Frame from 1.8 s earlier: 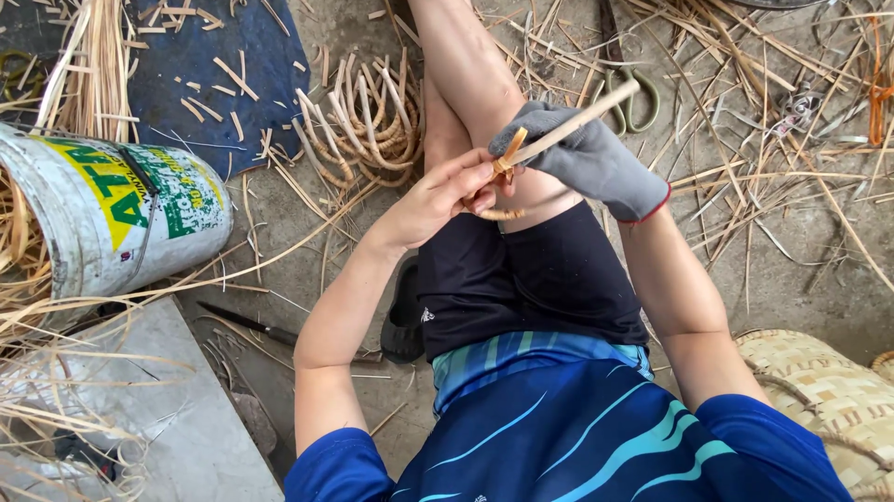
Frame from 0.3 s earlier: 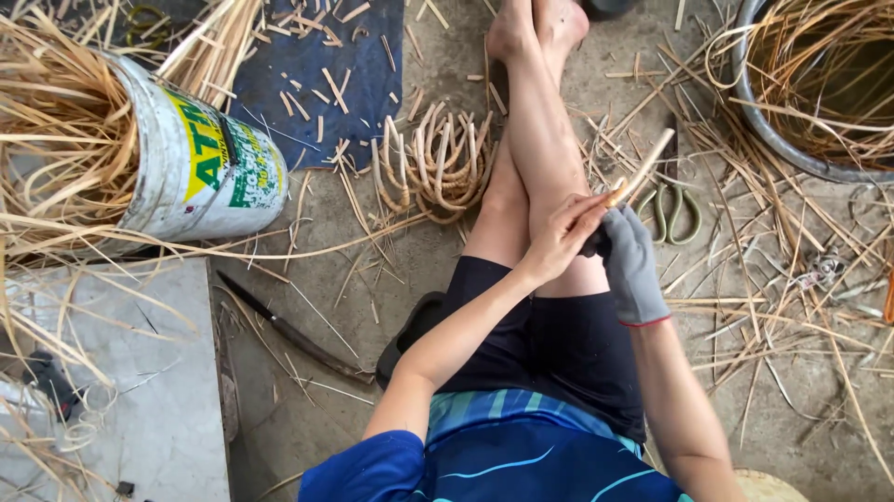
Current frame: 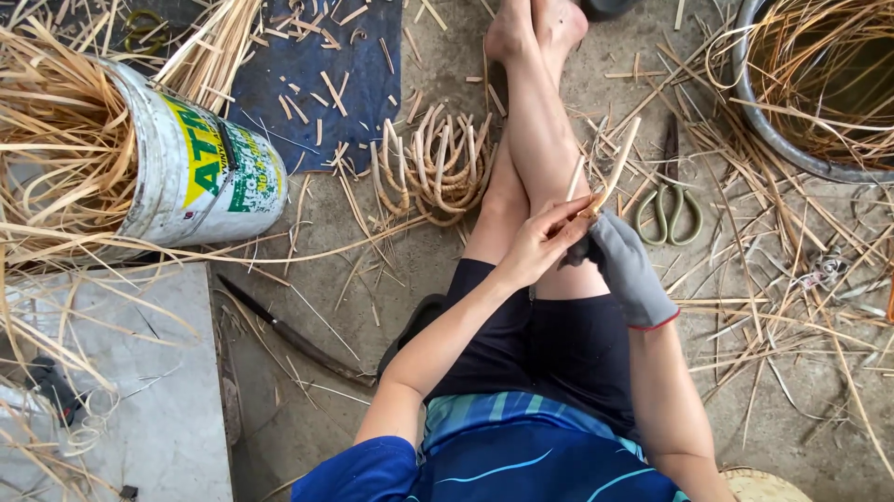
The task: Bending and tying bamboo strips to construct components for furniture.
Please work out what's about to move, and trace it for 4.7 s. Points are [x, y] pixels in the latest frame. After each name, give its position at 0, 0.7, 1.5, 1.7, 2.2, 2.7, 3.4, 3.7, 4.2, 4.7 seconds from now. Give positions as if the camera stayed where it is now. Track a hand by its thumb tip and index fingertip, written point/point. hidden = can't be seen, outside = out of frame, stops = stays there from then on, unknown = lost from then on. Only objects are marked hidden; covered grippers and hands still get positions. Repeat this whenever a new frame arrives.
U-shaped bamboo piece wrapped with a thin strip: [596, 206] [587, 209] [561, 202] [559, 208] [548, 201] [557, 203] [566, 223] [573, 228] [580, 218] [567, 185]
left hand: [584, 228]/[591, 198] [573, 223]/[580, 210] [548, 206]/[563, 207] [542, 207]/[556, 205] [537, 199]/[546, 210] [540, 198]/[548, 210] [559, 207]/[562, 214] [574, 214]/[568, 220] [570, 205]/[595, 211] [554, 187]/[566, 171]
right hand: [601, 215]/[576, 222] [583, 219]/[572, 229] [556, 216]/[547, 228] [552, 220]/[543, 230] [549, 213]/[553, 225] [547, 219]/[539, 220] [580, 230]/[599, 186] [590, 241]/[604, 224] [609, 212]/[598, 186] [569, 219]/[575, 211]

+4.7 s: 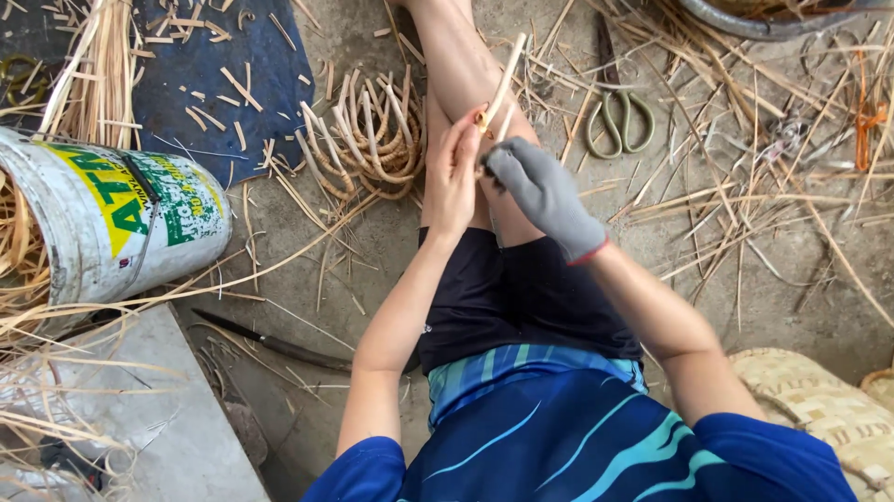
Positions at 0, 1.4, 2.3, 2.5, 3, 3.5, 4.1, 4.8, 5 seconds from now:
U-shaped bamboo piece wrapped with a thin strip: [485, 125] [478, 144] [501, 203] [509, 229] [519, 194] [455, 125] [489, 210] [506, 201] [515, 151]
left hand: [470, 132]/[480, 110] [474, 155]/[486, 130] [485, 205]/[521, 205] [496, 204]/[530, 235] [514, 216]/[534, 175] [503, 187]/[540, 156] [526, 286]/[518, 273] [525, 207]/[517, 193] [509, 184]/[511, 142]
right hand: [491, 163]/[497, 152] [488, 181]/[495, 177] [534, 245]/[558, 245] [540, 264]/[567, 251] [563, 232]/[575, 216] [538, 229]/[540, 206] [532, 326]/[548, 312] [557, 199]/[564, 189] [542, 193]/[565, 165]

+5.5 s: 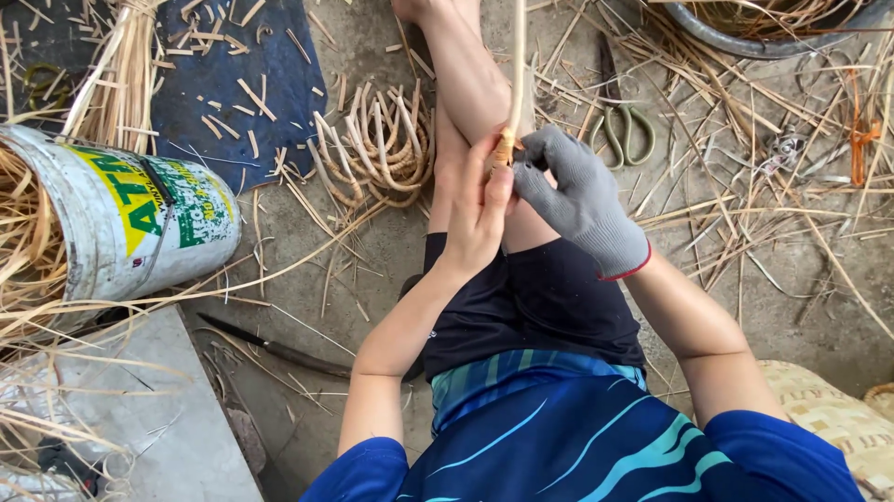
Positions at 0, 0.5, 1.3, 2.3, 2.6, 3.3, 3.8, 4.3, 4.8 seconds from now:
U-shaped bamboo piece wrapped with a thin strip: [506, 144] [486, 199] [511, 333] [505, 229] [497, 243] [469, 170] [401, 123] [459, 162] [427, 149]
large scissors with olive-green handles: [613, 103] [613, 103] [613, 103] [613, 103] [613, 103] [613, 111] [631, 140] [592, 233] [610, 230]
left hand: [501, 169]/[506, 131] [460, 96]/[503, 90] [522, 205]/[518, 273] [479, 231]/[509, 217] [471, 236]/[503, 240] [452, 179]/[464, 150] [394, 134]/[410, 112] [453, 158]/[486, 155] [427, 140]/[453, 135]
right hand: [512, 172]/[520, 156] [504, 228]/[513, 218] [534, 350]/[559, 337] [509, 255]/[529, 254] [523, 271]/[530, 258] [604, 152]/[636, 128] [609, 182]/[619, 180] [602, 271]/[581, 249] [612, 252]/[624, 226]

